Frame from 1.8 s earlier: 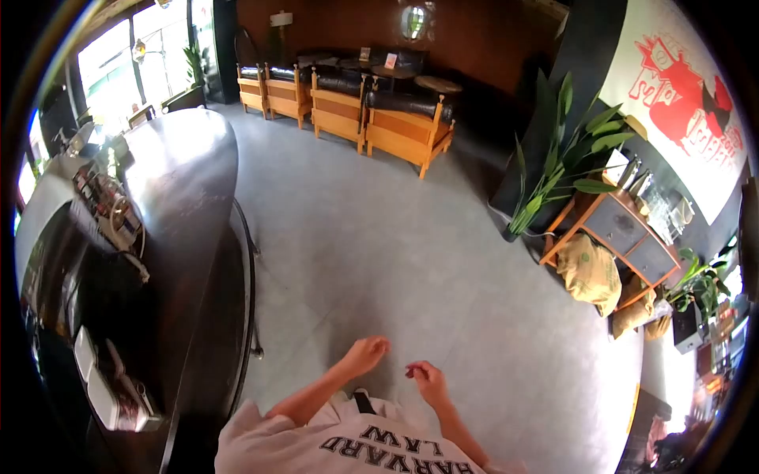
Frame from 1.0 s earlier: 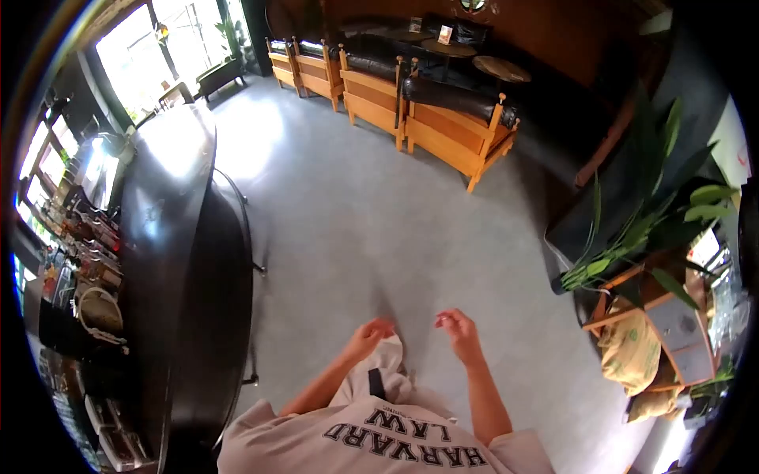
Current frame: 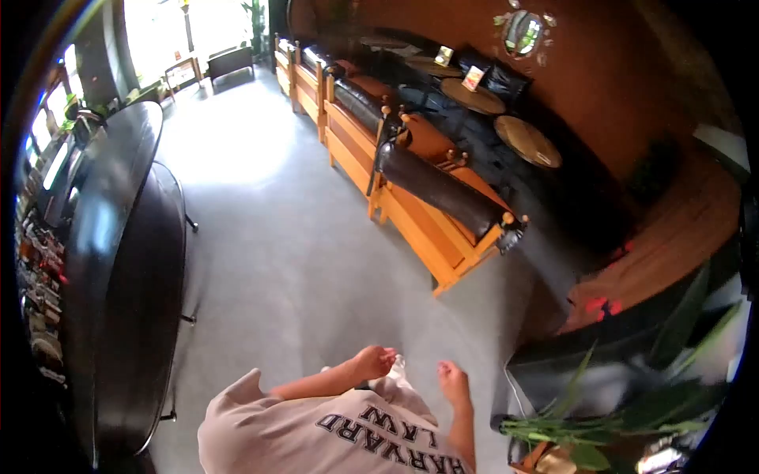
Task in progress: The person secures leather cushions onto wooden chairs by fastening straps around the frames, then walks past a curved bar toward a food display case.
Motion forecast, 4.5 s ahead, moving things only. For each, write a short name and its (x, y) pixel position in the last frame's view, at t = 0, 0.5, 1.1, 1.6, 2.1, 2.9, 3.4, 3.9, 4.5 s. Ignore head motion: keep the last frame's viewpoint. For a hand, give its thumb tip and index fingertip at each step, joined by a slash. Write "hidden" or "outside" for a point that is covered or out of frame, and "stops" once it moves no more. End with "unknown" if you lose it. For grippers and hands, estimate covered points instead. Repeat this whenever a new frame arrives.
black leather back cushion: (444, 193) (444, 193) (444, 193) (444, 193) (436, 190) (439, 172) (430, 184) (429, 192) (432, 179)
left hand: (386, 351)/(394, 349) (405, 272)/(406, 268) (407, 182)/(409, 180) (423, 194)/(424, 193) (437, 198)/(439, 198) (433, 208)/(435, 210) (431, 191)/(440, 189) (430, 201)/(439, 205) (401, 131)/(396, 132)
right hand: (442, 368)/(441, 364) (451, 243)/(448, 241) (464, 193)/(467, 174) (467, 192)/(470, 172) (466, 190)/(473, 188) (478, 169)/(485, 174) (476, 170)/(484, 173) (475, 179)/(484, 184) (468, 181)/(476, 185)

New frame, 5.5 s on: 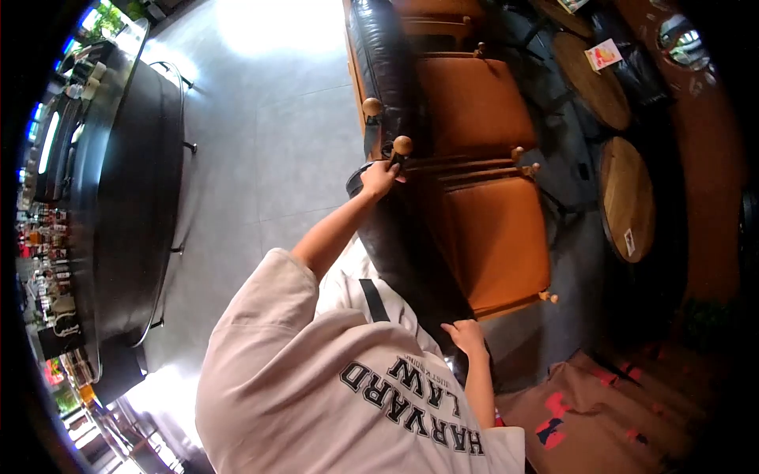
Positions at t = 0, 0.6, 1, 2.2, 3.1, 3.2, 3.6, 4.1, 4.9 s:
black leather back cushion: (409, 258) (435, 287) (429, 301) (431, 306) (428, 304) (426, 298) (433, 291) (415, 263) (421, 250)
left hand: (398, 165)/(397, 172) (390, 161)/(384, 145) (368, 226)/(379, 230) (348, 167)/(349, 167) (372, 175)/(369, 175) (365, 168)/(368, 165) (386, 168)/(373, 173) (374, 172)/(366, 175) (400, 144)/(401, 141)
right hand: (445, 326)/(457, 330) (501, 383)/(499, 386) (482, 401)/(472, 394) (501, 400)/(498, 385) (475, 402)/(468, 392) (473, 404)/(467, 397) (515, 374)/(519, 370) (423, 199)/(426, 196) (396, 162)/(396, 165)

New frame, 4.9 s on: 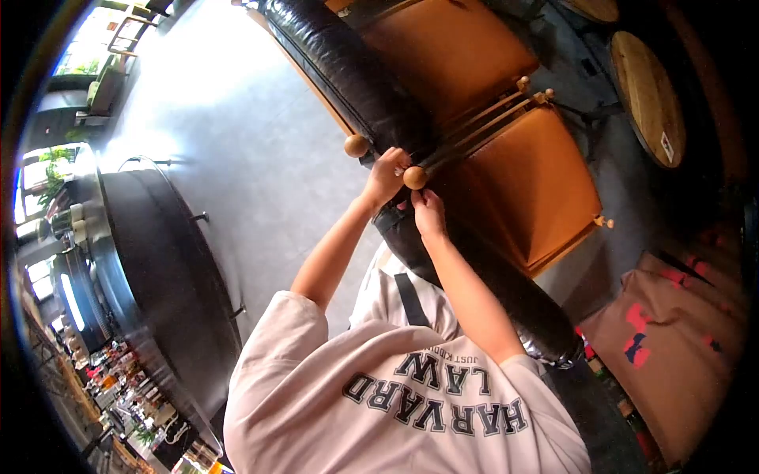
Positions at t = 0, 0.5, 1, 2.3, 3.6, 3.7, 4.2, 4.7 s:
black leather back cushion: (474, 273) (476, 271) (476, 273) (449, 263) (467, 267) (480, 262) (502, 238) (509, 229)
left hand: (407, 169)/(406, 166) (421, 163)/(412, 173) (417, 163)/(412, 175) (382, 191)/(386, 193) (402, 196)/(414, 198) (415, 193)/(416, 192) (440, 178)/(444, 170) (457, 200)/(459, 194)
right hand: (412, 189)/(412, 189) (419, 186)/(415, 194) (421, 185)/(421, 196) (391, 169)/(398, 180) (496, 235)/(498, 249) (512, 237)/(514, 246) (553, 238)/(551, 230) (550, 247)/(555, 237)

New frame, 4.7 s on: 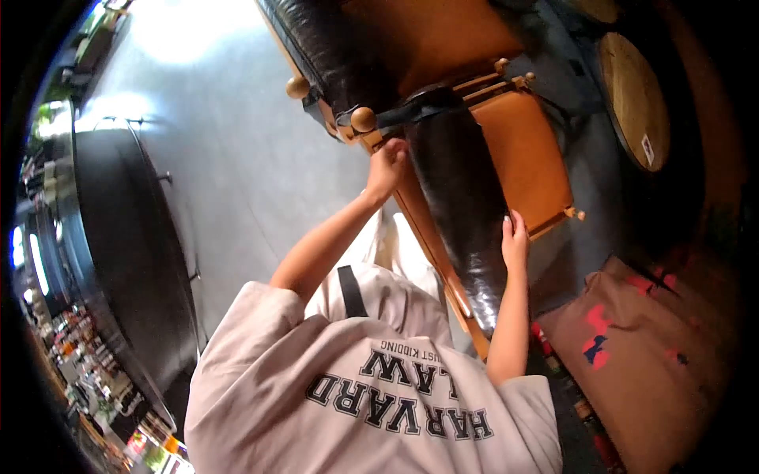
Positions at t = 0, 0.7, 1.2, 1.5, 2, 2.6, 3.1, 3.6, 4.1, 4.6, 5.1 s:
black leather back cushion: (463, 196) (503, 270) (492, 254) (491, 253) (487, 249) (489, 241) (495, 244) (496, 254) (499, 264) (505, 281) (505, 283)
left hand: (403, 154)/(406, 148) (374, 138)/(383, 126) (386, 115)/(364, 112) (350, 127)/(354, 107) (384, 108)/(379, 112) (350, 102)/(372, 109) (347, 107)/(363, 106) (355, 91)/(378, 110) (359, 99)/(374, 107) (357, 90)/(364, 95) (361, 94)/(368, 101)
right hand: (508, 219)/(514, 210) (525, 372)/(533, 369) (510, 363)/(512, 361) (512, 363)/(513, 360) (513, 383)/(510, 378) (514, 384)/(511, 379) (515, 381)/(512, 377) (515, 380)/(513, 375) (512, 381)/(510, 373) (505, 389)/(507, 379) (511, 378)/(505, 374)

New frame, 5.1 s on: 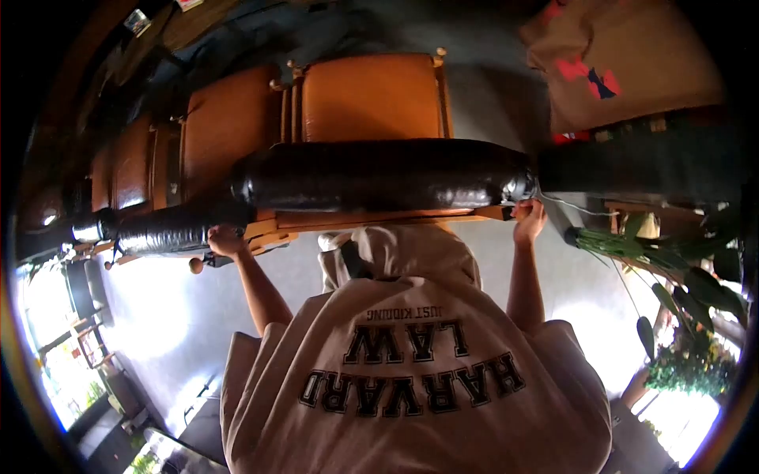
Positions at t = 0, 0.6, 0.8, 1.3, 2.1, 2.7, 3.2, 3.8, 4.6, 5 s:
black leather back cushion: (385, 175) (364, 174) (368, 172) (377, 174) (333, 183) (233, 207) stops
left hand: (212, 230)/(219, 227) (235, 170)/(230, 176) (239, 176)/(228, 181) (228, 182)/(219, 184) (279, 188)/(267, 170) (291, 329)/(289, 324) (265, 371)/(263, 367) (265, 328)/(264, 320) (234, 235)/(236, 237) (234, 236)/(241, 235)
right hand: (536, 200)/(527, 205) (526, 166)/(531, 171) (528, 164)/(532, 166) (518, 173)/(523, 178) (401, 147)/(405, 134) (304, 282)/(295, 279) (261, 269)/(256, 262) (272, 248)/(271, 246) (244, 233)/(245, 234) (246, 232)/(245, 230)

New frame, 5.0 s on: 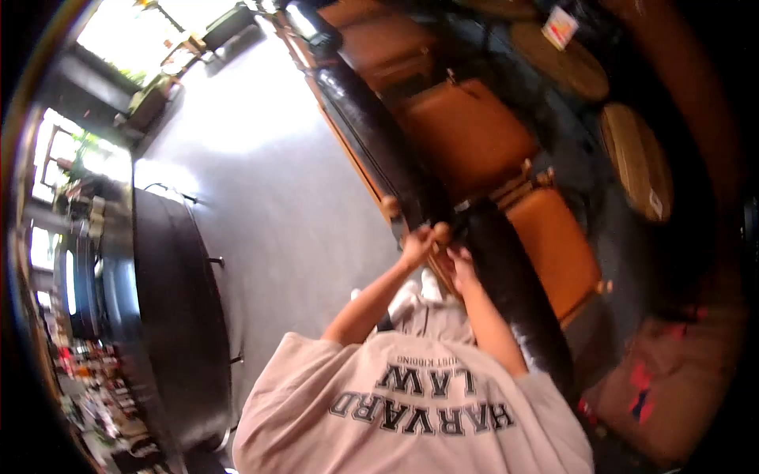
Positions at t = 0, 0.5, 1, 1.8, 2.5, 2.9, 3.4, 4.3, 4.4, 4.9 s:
left hand: (434, 232)/(434, 235) (361, 261)/(367, 267) (275, 206)/(280, 208) (255, 142)/(259, 142) (315, 56)/(318, 55) (315, 77)/(326, 66) (299, 82)/(316, 68) (310, 76)/(305, 73) (308, 77)/(303, 75) (302, 85)/(297, 83)
right hand: (449, 247)/(448, 244) (373, 265)/(370, 265) (285, 216)/(285, 218) (329, 109)/(332, 105) (370, 151)/(380, 154) (398, 201)/(402, 210) (400, 210)/(411, 217) (388, 226)/(408, 221) (383, 227)/(403, 224) (378, 244)/(398, 238)

